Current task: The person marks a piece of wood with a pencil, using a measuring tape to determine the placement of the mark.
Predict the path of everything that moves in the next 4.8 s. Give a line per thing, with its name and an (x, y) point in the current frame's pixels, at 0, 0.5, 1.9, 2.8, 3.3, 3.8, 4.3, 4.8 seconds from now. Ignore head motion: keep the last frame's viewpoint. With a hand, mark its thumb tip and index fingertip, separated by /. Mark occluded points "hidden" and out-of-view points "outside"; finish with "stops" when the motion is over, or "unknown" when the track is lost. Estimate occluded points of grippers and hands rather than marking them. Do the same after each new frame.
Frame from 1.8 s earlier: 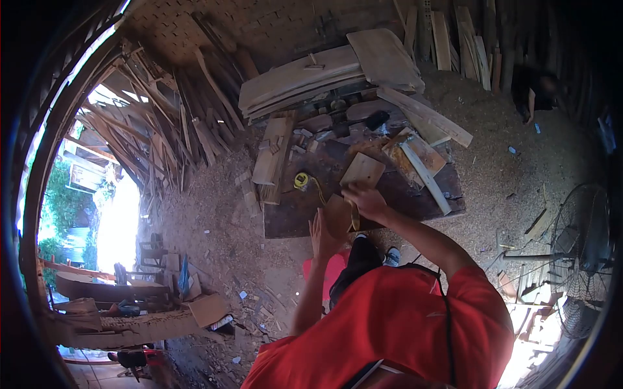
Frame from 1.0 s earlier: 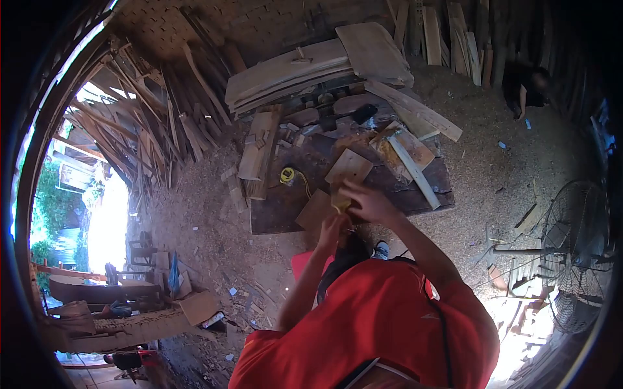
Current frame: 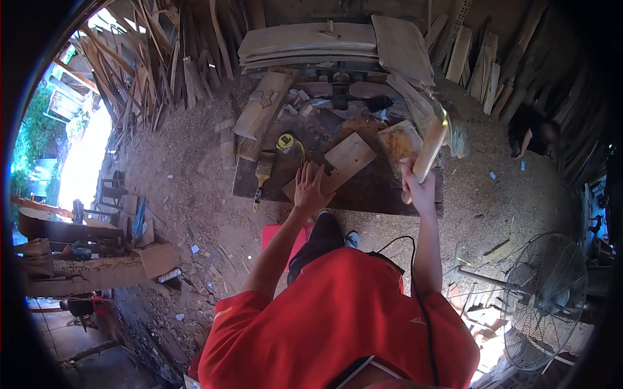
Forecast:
claw hammer with pale wooden handle: (428, 151) (352, 168) (358, 171) (359, 164) (375, 147) (392, 161) (439, 197) (405, 197)
left hand: (333, 192)/(322, 164) (333, 192)/(314, 161) (333, 189)/(316, 160) (333, 188)/(316, 159) (333, 189)/(317, 159) (338, 187)/(326, 157) (351, 178)/(346, 151) (351, 178)/(347, 153)
right hand: (402, 168)/(400, 165) (363, 192)/(369, 189) (370, 184)/(369, 203) (374, 180)/(371, 200) (384, 174)/(375, 193) (396, 186)/(388, 201) (423, 218)/(423, 220) (405, 221)/(411, 220)

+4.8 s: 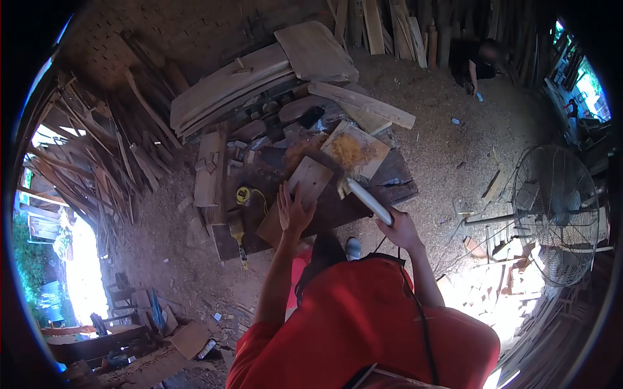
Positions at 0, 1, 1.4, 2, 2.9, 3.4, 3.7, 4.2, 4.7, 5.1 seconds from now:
claw hammer with pale wooden handle: (368, 199) (333, 189) (346, 183) (364, 172) (323, 162) (317, 165) (320, 145) (328, 145) (321, 151) (322, 145)
notched wooden board: (297, 200) (287, 200) (291, 198) (294, 188) (290, 185) stops
left hand: (314, 202)/(299, 182) (311, 204)/(295, 184) (311, 204)/(293, 181) (313, 193)/(299, 169) (302, 201)/(277, 178) stops
right hand: (379, 221)/(385, 216) (343, 209)/(351, 200) (351, 206)/(361, 205) (364, 196)/(369, 199) (327, 185)/(335, 182) (326, 183)/(335, 182) (321, 171)/(328, 170) (326, 170)/(334, 172) (324, 175)/(332, 177) (322, 171)/(329, 170)

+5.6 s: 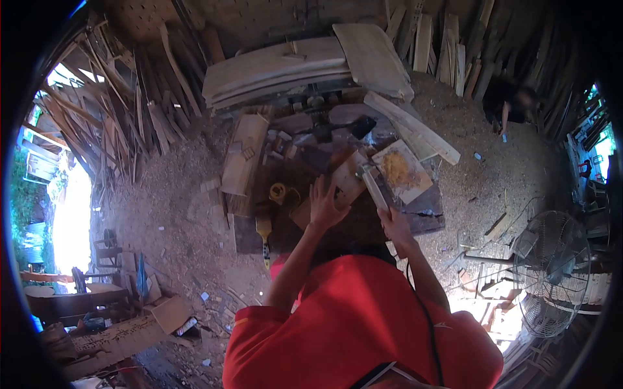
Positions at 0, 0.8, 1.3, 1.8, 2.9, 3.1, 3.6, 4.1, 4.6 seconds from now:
claw hammer with pale wooden handle: (375, 192) (376, 196) (376, 196) (376, 196) (375, 196) (376, 195) (372, 196) (371, 198) (373, 174)
left hand: (348, 206)/(334, 177) (353, 195)/(345, 177) (353, 195)/(348, 177) (354, 194)/(347, 176) (352, 193)/(343, 176) (353, 195)/(338, 174) (352, 204)/(332, 182) stops
right hand: (380, 210)/(382, 217) (378, 214)/(378, 221) (377, 214)/(378, 221) (377, 213)/(378, 222) (377, 213)/(377, 223) (377, 214)/(377, 224) (374, 217)/(383, 218) (372, 219)/(381, 219) (375, 199)/(384, 196)

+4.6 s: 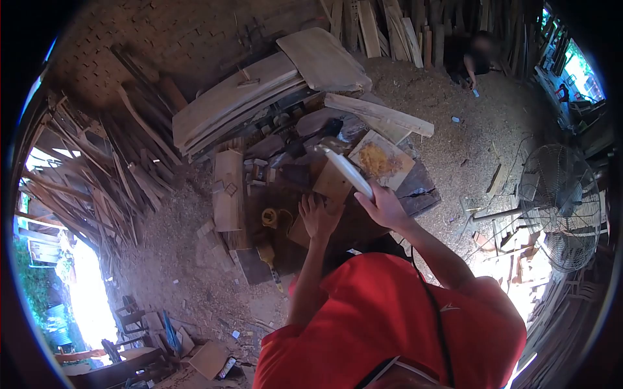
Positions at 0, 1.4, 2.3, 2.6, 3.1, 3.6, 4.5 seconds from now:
claw hammer with pale wooden handle: (349, 173) (358, 170) (388, 161) (387, 161) (387, 163) (393, 166) (393, 166)
left hand: (341, 207)/(317, 193) (339, 204)/(319, 198) (333, 204)/(321, 198) (285, 211)/(280, 209) (278, 247)/(262, 244) (317, 229)/(293, 207) (312, 191)/(297, 179)
right hand: (358, 197)/(367, 191) (368, 187)/(376, 180) (386, 172)/(388, 155) (386, 172)/(388, 155) (386, 172)/(388, 155) (374, 216)/(380, 212) (374, 221)/(381, 217)

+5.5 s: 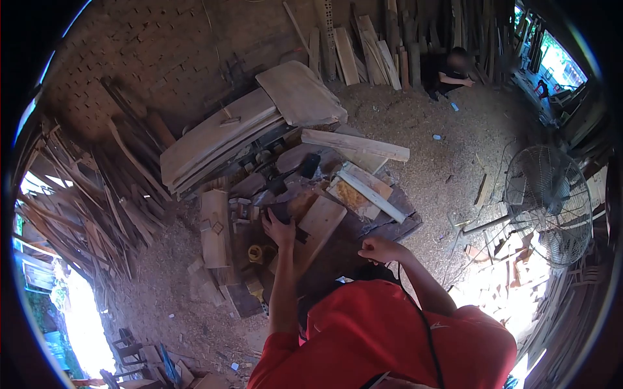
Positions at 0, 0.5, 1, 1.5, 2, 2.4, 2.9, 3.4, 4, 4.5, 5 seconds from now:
dark sandpaper piece: (279, 212) (276, 214) (291, 227) (305, 243) (293, 246) (303, 239) (316, 254) (317, 253) (310, 248) (313, 248) (306, 251)
steel ruler: hidden hidden hidden (341, 237) (349, 232) (319, 207) (297, 244) (296, 246) (286, 241) (290, 239) (283, 242)
left hand: (291, 218)/(267, 207) (291, 218)/(271, 209) (303, 225)/(290, 217) (316, 253)/(309, 242) (304, 248)/(292, 239) (288, 243)/(301, 243) (292, 248)/(322, 250) (296, 249)/(325, 256) (281, 257)/(321, 257) (306, 252)/(322, 252) (305, 253)/(314, 248)
right hand: (358, 253)/(366, 256) (362, 249)/(370, 248) (356, 244)/(364, 244) (353, 247)/(360, 245) (379, 242)/(386, 240) (351, 234)/(356, 236) (334, 257)/(338, 257) (333, 254)/(331, 253) (328, 252)/(326, 254) (333, 252)/(327, 252) (329, 263)/(317, 246)

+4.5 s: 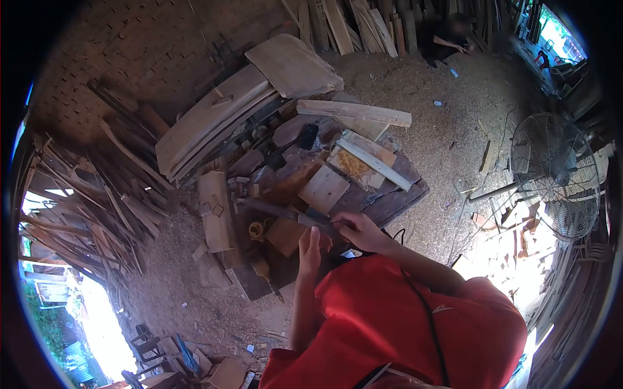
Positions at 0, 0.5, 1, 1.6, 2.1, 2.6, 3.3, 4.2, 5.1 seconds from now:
dark sandpaper piece: (316, 222) (309, 225) (292, 224) (299, 224) (299, 223) (304, 220) (304, 221) (306, 219) (308, 226)
steel ruler: (291, 215) (285, 218) (281, 223) (280, 217) (280, 215) (279, 209) (283, 205) (288, 202) (280, 216)
left hand: (310, 226)/(326, 226) (308, 228)/(318, 222) (294, 226)/(305, 221) (303, 225)/(313, 227) (306, 224)/(313, 227) (313, 220)/(316, 230) (314, 221)/(299, 217) (310, 221)/(306, 217) (315, 230)/(311, 226)
right hand: (337, 226)/(331, 225) (334, 237)/(321, 220) (333, 240)/(335, 239) (330, 244)/(335, 240) (329, 252)/(333, 246) (330, 238)/(329, 227) (326, 237)/(326, 227) (329, 241)/(329, 234) (331, 245)/(331, 227)

